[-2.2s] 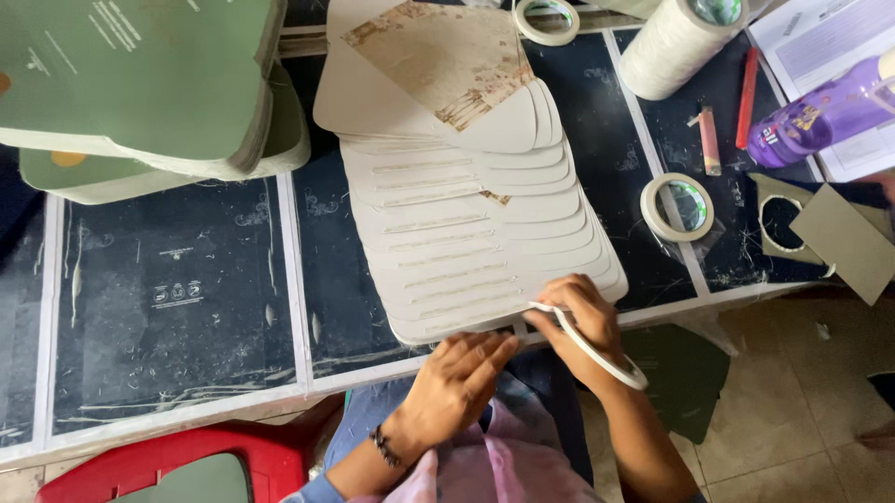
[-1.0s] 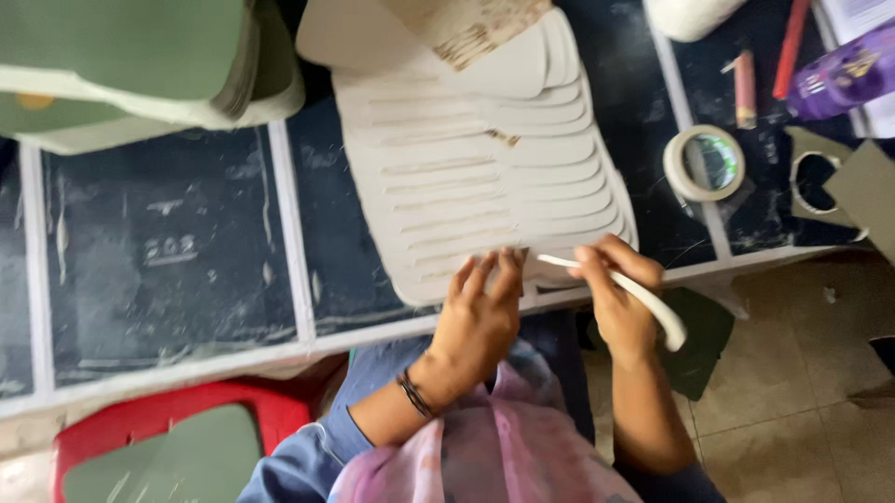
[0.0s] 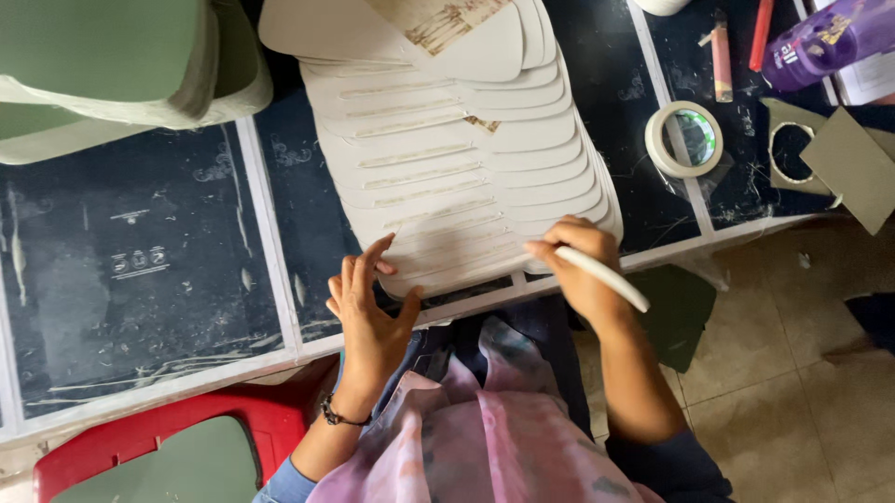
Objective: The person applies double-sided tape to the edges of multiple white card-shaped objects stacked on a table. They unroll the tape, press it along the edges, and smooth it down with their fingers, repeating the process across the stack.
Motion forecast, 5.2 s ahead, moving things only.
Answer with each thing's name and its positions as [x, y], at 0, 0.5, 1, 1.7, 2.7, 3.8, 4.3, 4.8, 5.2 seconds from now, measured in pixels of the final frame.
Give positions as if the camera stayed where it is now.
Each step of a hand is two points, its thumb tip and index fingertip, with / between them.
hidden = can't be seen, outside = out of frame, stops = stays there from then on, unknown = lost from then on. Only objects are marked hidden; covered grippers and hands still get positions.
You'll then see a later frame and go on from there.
thin white double-sided tape roll: [603, 278] [589, 291] [592, 290] [584, 307] [518, 311] [590, 286] [598, 291] [581, 301] [514, 306]
left hand: [420, 299]/[391, 240] [444, 299]/[460, 280] [471, 325]/[504, 295] [498, 284]/[505, 248] [419, 296]/[390, 251] [464, 328]/[503, 294] [512, 310]/[508, 247] [434, 297]/[451, 240] [419, 297]/[371, 235]
right hand: [527, 248]/[544, 258] [509, 256]/[549, 262] [521, 246]/[539, 256] [546, 241]/[548, 262] [444, 272]/[473, 289] [537, 238]/[543, 251] [541, 232]/[545, 224] [500, 267]/[503, 288] [438, 270]/[453, 295]

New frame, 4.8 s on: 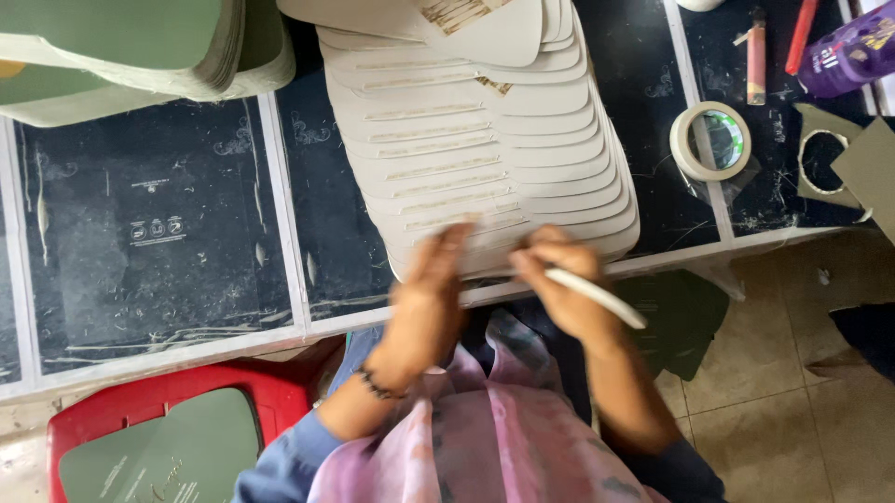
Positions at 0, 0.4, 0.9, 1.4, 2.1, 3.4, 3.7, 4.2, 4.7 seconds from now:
thin white double-sided tape roll: [596, 296] [527, 296] [620, 276] [624, 291] [618, 284] [574, 285] [611, 283] [627, 298] [614, 283]
left hand: [447, 282]/[468, 226] [431, 281]/[388, 216] [433, 283]/[412, 232] [518, 318]/[545, 290] [524, 283]/[533, 229] [432, 283]/[405, 223] [435, 274]/[425, 248] [508, 310]/[534, 289] [510, 285]/[516, 238]
right hand: [516, 257]/[517, 278] [452, 255]/[466, 281] [541, 239]/[566, 250] [542, 253]/[566, 257] [557, 223]/[574, 210] [497, 253]/[518, 262] [534, 244]/[561, 250] [554, 248]/[572, 256] [551, 228]/[546, 230]

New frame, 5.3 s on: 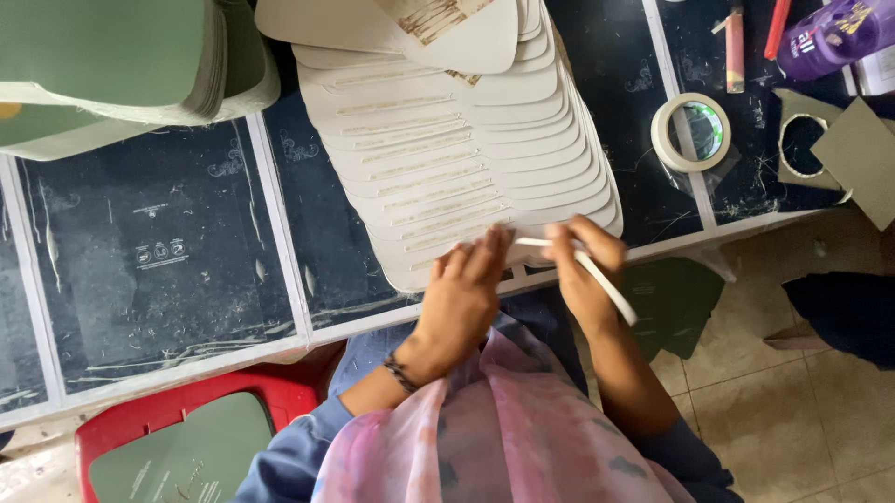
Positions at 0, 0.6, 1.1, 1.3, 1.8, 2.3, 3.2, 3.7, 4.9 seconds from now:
thin white double-sided tape roll: [604, 285] [508, 300] [595, 278] [589, 286] [587, 278] [586, 290] [505, 302] [595, 282] [599, 285]
left hand: [484, 280]/[504, 235] [426, 287]/[397, 228] [427, 281]/[417, 254] [459, 294]/[476, 270] [481, 310]/[508, 286] [496, 275]/[510, 237] [426, 292]/[395, 235] [426, 285]/[419, 258] [503, 280]/[512, 241]
right hand: [553, 226]/[549, 251] [441, 261]/[458, 281] [519, 244]/[547, 253] [514, 248]/[546, 255] [527, 232]/[537, 244] [535, 228]/[547, 238] [437, 266]/[457, 279] [523, 247]/[550, 250] [536, 232]/[547, 232]

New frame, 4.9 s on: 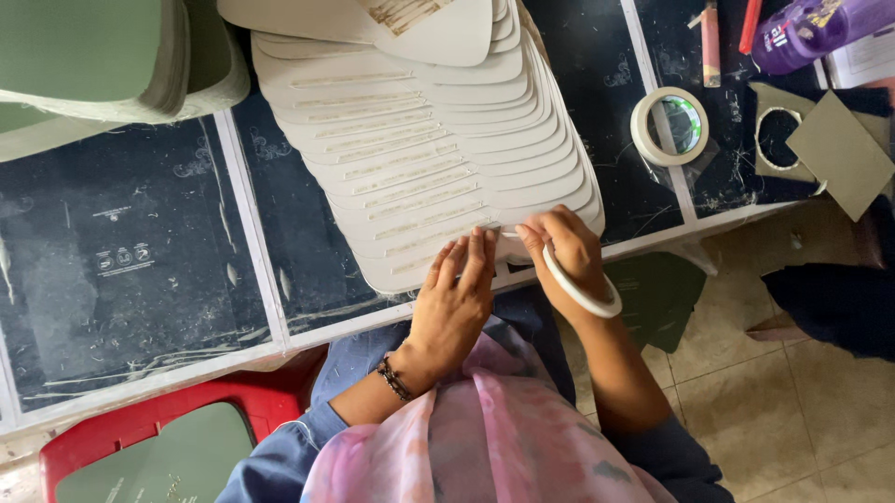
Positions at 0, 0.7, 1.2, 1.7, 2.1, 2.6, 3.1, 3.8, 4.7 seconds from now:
thin white double-sided tape roll: [582, 279] [507, 294] [528, 287] [569, 281] [586, 285] [574, 282] [575, 299] [489, 301] [490, 297]
left hand: [485, 278]/[492, 236] [369, 280]/[362, 229] [404, 289]/[379, 232] [430, 291]/[441, 272] [464, 314]/[494, 288] [487, 290]/[486, 245] [473, 276]/[487, 240] [398, 286]/[352, 227] [402, 290]/[352, 231]
right hand: [516, 228]/[527, 227] [429, 268]/[443, 291] [447, 263]/[474, 271] [496, 245]/[527, 250] [518, 246]/[530, 253] [515, 226]/[509, 220] [544, 238]/[539, 271] [419, 261]/[442, 284] [418, 264]/[437, 286]

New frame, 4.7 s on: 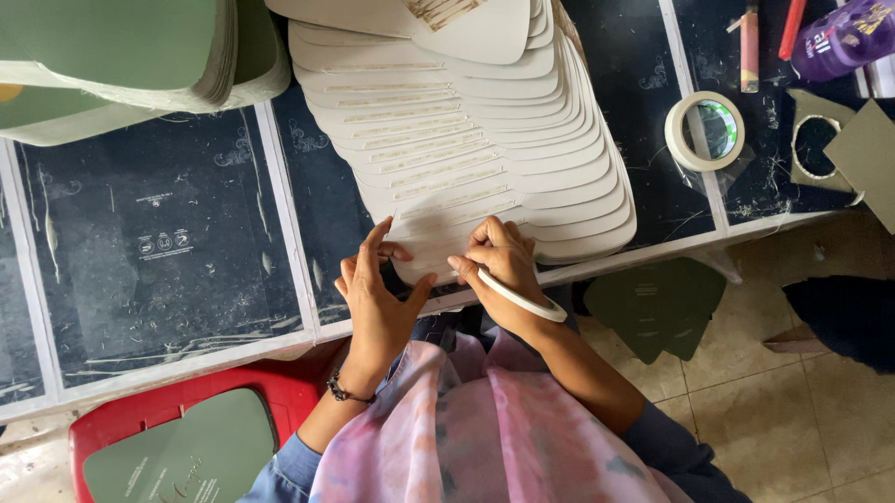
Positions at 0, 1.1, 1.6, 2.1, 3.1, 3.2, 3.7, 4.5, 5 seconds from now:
thin white double-sided tape roll: [522, 293] [617, 290] [613, 279] [612, 306] [567, 284] [606, 275] [603, 281] [606, 277] [607, 276]
left hand: [434, 283]/[387, 223] [503, 312]/[538, 285] [513, 291]/[518, 239] [509, 269]/[526, 233] [434, 283]/[404, 223] [434, 284]/[403, 228] [506, 288]/[530, 257] [516, 287]/[523, 233] [466, 267]/[486, 233]
right hand: [450, 258]/[468, 281] [548, 256]/[567, 253] [550, 229]/[544, 231] [580, 244]/[573, 266] [491, 253]/[515, 264] [533, 239]/[554, 254] [530, 251]/[556, 250] [550, 219]/[558, 204] [527, 242]/[532, 263]

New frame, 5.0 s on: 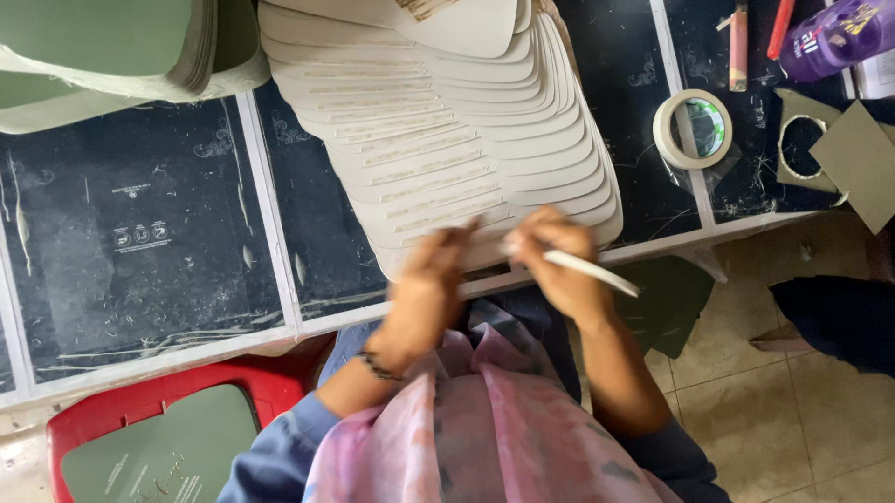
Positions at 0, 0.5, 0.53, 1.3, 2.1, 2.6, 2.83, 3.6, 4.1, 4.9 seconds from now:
thin white double-sided tape roll: [592, 272] [510, 290] [509, 292] [587, 279] [596, 292] [589, 299] [581, 284] [582, 297] [524, 286] [598, 274]
left hand: [451, 263]/[471, 229] [418, 275]/[401, 227] [418, 275]/[401, 226] [476, 287]/[495, 254] [474, 309]/[496, 282] [486, 300]/[491, 290] [484, 302]/[490, 294] [501, 260]/[506, 226] [380, 266]/[376, 222] [419, 281]/[391, 228]
right hand: [512, 238]/[516, 259] [437, 256]/[456, 277] [437, 256]/[459, 275] [509, 244]/[548, 247] [536, 244]/[544, 256] [535, 250]/[530, 253] [531, 237]/[522, 237] [538, 240]/[544, 251] [448, 256]/[457, 280] [523, 240]/[549, 248]

